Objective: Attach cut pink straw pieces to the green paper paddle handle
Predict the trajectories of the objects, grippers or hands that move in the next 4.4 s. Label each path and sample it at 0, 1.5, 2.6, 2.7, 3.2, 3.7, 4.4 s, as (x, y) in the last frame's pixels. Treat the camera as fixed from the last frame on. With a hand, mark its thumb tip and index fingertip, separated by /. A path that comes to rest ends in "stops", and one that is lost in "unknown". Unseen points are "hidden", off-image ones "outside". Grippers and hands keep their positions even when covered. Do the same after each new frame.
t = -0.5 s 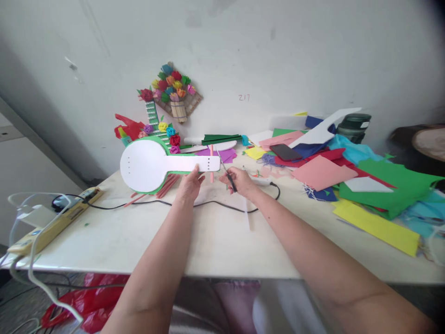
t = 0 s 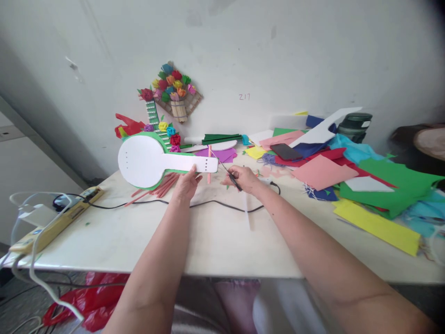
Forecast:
white and green paper paddle with pink straw: (157, 161) (158, 154) (159, 152) (159, 152) (156, 157) (157, 161) (172, 154)
black-handled scissors: (231, 175) (233, 176) (233, 175) (233, 175) (234, 172) (231, 175) (240, 189)
right hand: (223, 183)/(227, 178) (231, 187)/(232, 179) (230, 186)/(230, 178) (231, 186)/(231, 177) (228, 181)/(231, 177) (227, 182)/(229, 183) (239, 200)/(238, 197)

